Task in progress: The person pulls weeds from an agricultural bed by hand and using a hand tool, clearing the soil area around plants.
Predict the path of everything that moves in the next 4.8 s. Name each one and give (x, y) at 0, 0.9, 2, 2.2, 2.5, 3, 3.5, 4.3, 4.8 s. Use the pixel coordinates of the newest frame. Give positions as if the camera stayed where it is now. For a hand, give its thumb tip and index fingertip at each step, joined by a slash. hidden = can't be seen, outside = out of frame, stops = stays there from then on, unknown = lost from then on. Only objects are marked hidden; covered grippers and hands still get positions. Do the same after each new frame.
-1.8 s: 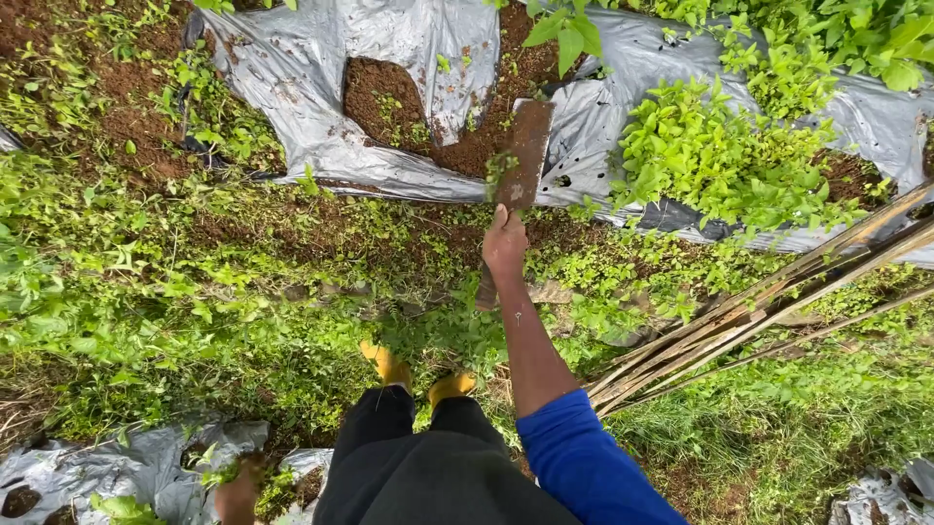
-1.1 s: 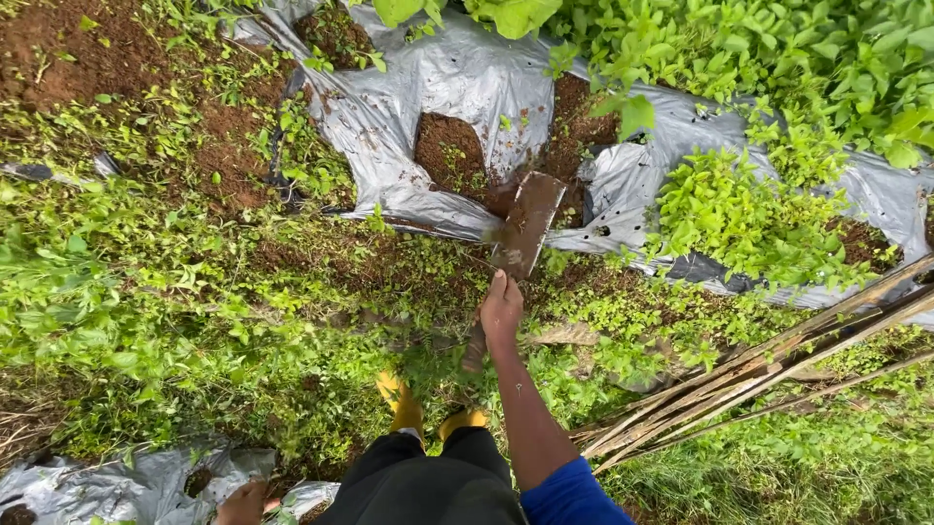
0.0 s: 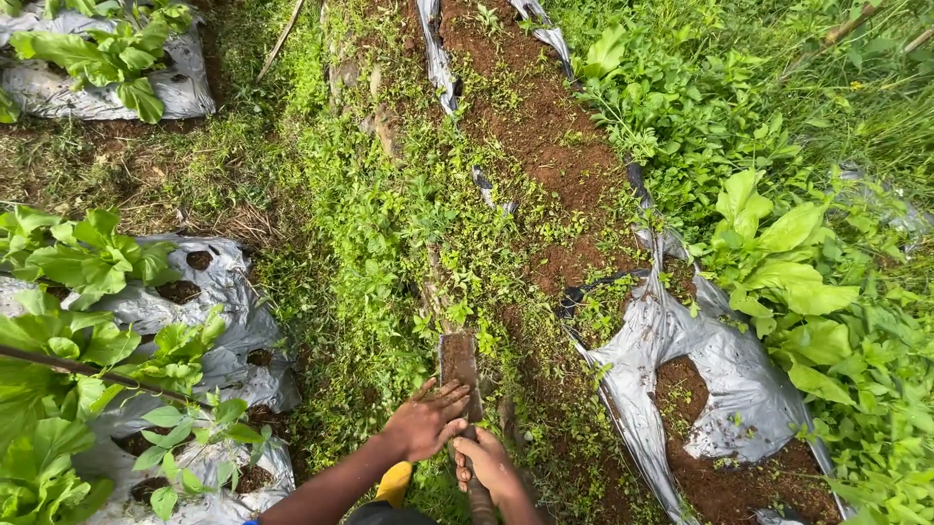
rusty cleaver with wooden handle: (464, 408) outside outside outside outside outside outside outside outside
left hand: (465, 426)/(471, 397) outside outside outside outside outside outside/(447, 513) outside outside
right hand: (454, 445)/(457, 446) outside outside outside outside outside outside outside outside

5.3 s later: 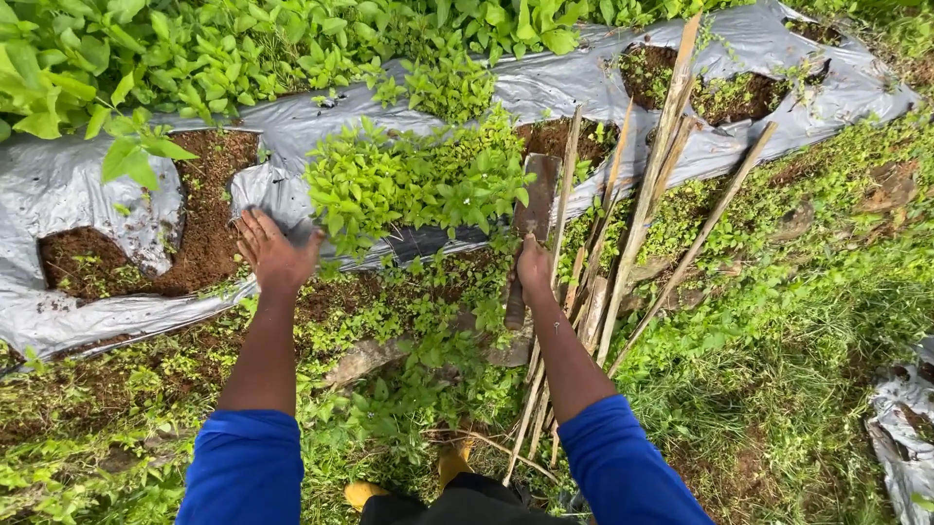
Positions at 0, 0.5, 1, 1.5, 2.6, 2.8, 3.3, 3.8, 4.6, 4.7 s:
rusty cleaver with wooden handle: (531, 226) (517, 232) (518, 215) (509, 211) (527, 196) (527, 194) (491, 224) (482, 243) (466, 233) (456, 247)
left hand: (319, 228)/(257, 206) (304, 201)/(247, 205) (301, 201)/(245, 205) (303, 201)/(246, 207) (303, 200)/(249, 202) (304, 200)/(248, 205) (307, 206)/(254, 209) stops
right hand: (529, 240)/(516, 258) (516, 244)/(498, 264) (518, 225)/(499, 245) (507, 215)/(488, 236) (533, 209)/(513, 220) (534, 204)/(514, 208) (485, 236)/(469, 257) (476, 258)/(463, 276) (463, 246)/(456, 256) (451, 259)/(451, 267)

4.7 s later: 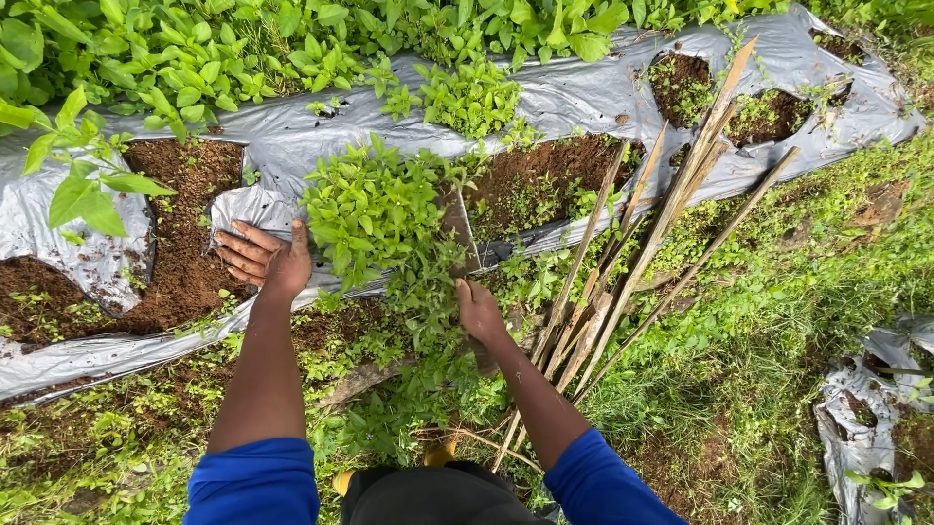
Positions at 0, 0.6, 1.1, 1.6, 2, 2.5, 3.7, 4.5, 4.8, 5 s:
rusty cleaver with wooden handle: (464, 265) (516, 239) (533, 226) (542, 237) (538, 246) (482, 239) (463, 251) (445, 265) (495, 248) (466, 244)
right hand: (460, 282)/(457, 285) (517, 251)/(497, 269) (532, 234)/(510, 253) (536, 244)/(516, 256) (534, 250)/(514, 267) (472, 250)/(465, 256) (451, 262)/(445, 276) (439, 270)/(432, 297) (494, 261)/(484, 269) (464, 256)/(451, 276)

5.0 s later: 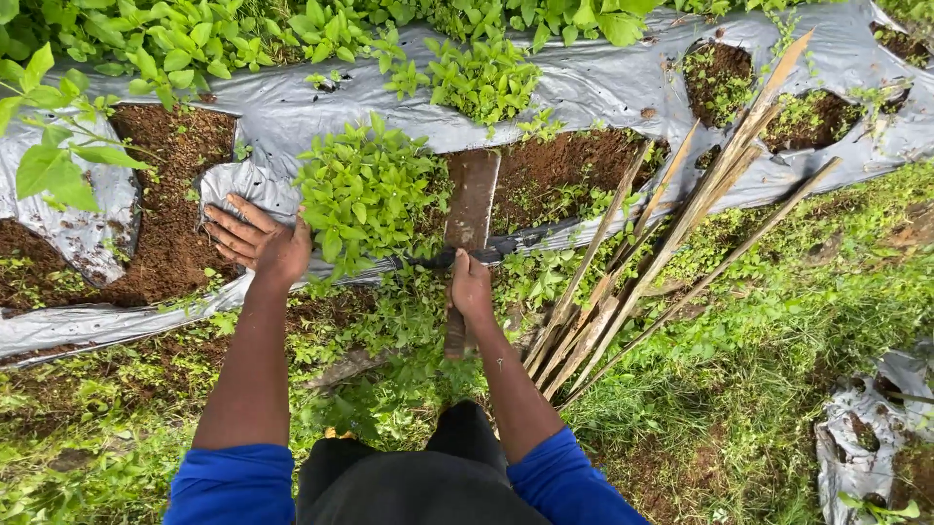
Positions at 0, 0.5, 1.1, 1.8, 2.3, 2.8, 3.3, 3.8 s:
rusty cleaver with wooden handle: (466, 241) (476, 247) (473, 242) (429, 257) (467, 256) (509, 252) (457, 250) (435, 255)
left hand: (301, 203)/(228, 199) (306, 222)/(220, 196) (313, 198)/(227, 192) (296, 198)/(230, 196) stops
right hand: (463, 254)/(448, 273) (484, 257)/(481, 279) (474, 251)/(464, 275) (424, 270)/(421, 280) (469, 272)/(468, 292) (505, 265)/(491, 290) (448, 264)/(437, 289) (431, 271)/(425, 282)

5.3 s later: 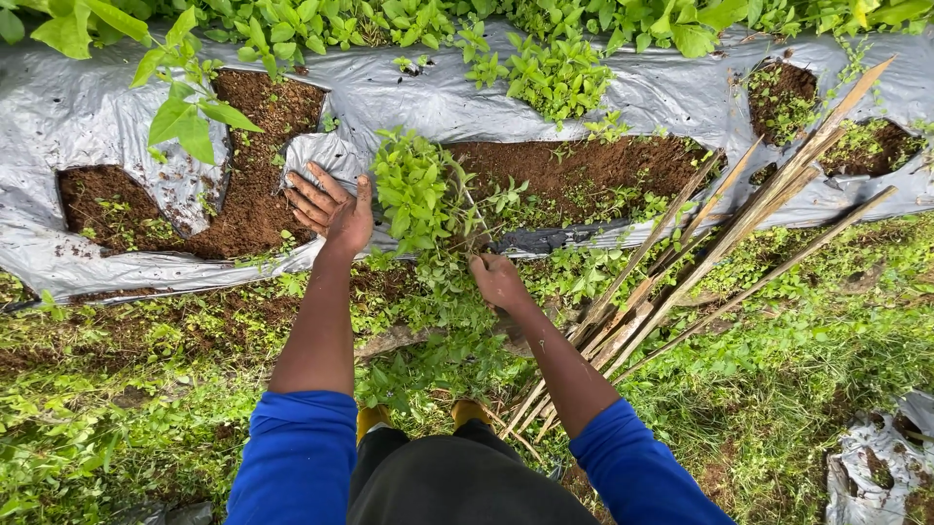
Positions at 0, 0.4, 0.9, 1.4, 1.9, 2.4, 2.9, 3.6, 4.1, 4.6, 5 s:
rusty cleaver with wooden handle: (480, 248) (491, 245) (505, 236) (517, 243) (482, 239) (533, 270) (578, 410) (608, 447) (614, 408) (616, 441) (623, 470)
bunch of leafy green weeds: (407, 187) (407, 187) (407, 187) (407, 187) (407, 187) (407, 187) (446, 172) (452, 206) (462, 161) (440, 169) (474, 211)
left hand: (364, 173)/(306, 165) (365, 175)/(310, 167) (359, 170)/(308, 163) (363, 169)/(308, 164) (363, 168)/(308, 163) (369, 172)/(312, 165) (452, 198)/(429, 195) (442, 214)/(436, 182) (460, 172)/(445, 149) (448, 180)/(427, 178) (478, 226)/(461, 217)
right hand: (476, 254)/(473, 262) (491, 257)/(491, 258) (502, 252)/(492, 265) (514, 257)/(507, 281) (483, 252)/(476, 267) (530, 289)/(520, 317) (573, 428)/(567, 451) (602, 460)/(593, 488) (606, 422)/(595, 445) (608, 454)/(597, 477) (617, 483)/(604, 505)

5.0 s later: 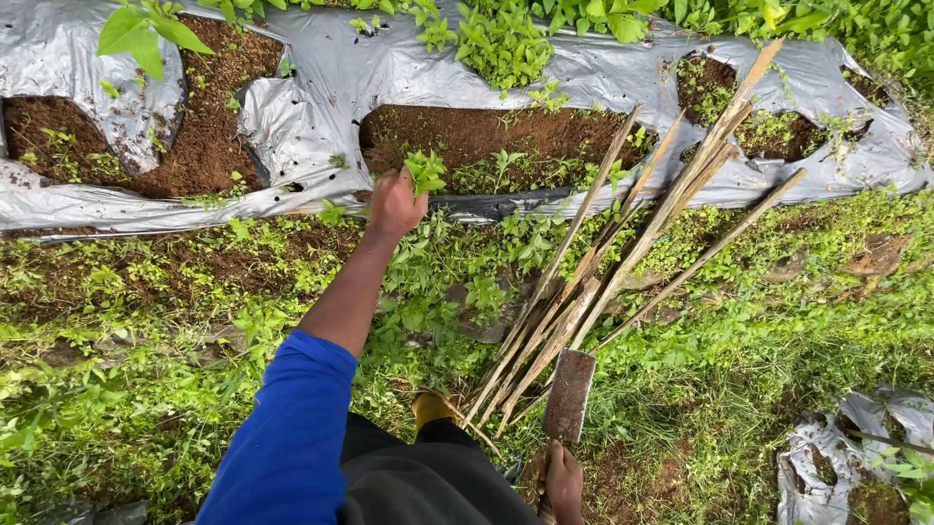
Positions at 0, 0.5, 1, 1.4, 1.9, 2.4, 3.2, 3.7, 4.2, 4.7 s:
rusty cleaver with wooden handle: (562, 432) (544, 428) (541, 419) (545, 425) (540, 376) (507, 187) (456, 167) (457, 167) (469, 168) (461, 310)
bunch of leafy green weeds: (422, 172) (354, 177) hidden hidden hidden hidden hidden hidden hidden hidden
small weed sprig: hidden hidden (371, 213) (368, 203) (349, 305) hidden hidden hidden hidden hidden
left hand: (426, 188)/(410, 181) (367, 190)/(367, 198) (367, 257)/(335, 254) (376, 201)/(378, 223) (358, 316)/(325, 288) (327, 155)/(259, 120) (326, 141)/(262, 119) (321, 125)/(255, 128) (314, 140)/(248, 125) (316, 139)/(250, 121)
right hand: (556, 444)/(543, 466) (539, 441)/(527, 465) (536, 431)/(525, 457) (539, 435)/(528, 462) (534, 388)/(528, 409) (506, 197)/(513, 224) (457, 168)/(478, 178) (461, 169)/(477, 177) (471, 170)/(487, 177) (457, 317)/(444, 349)

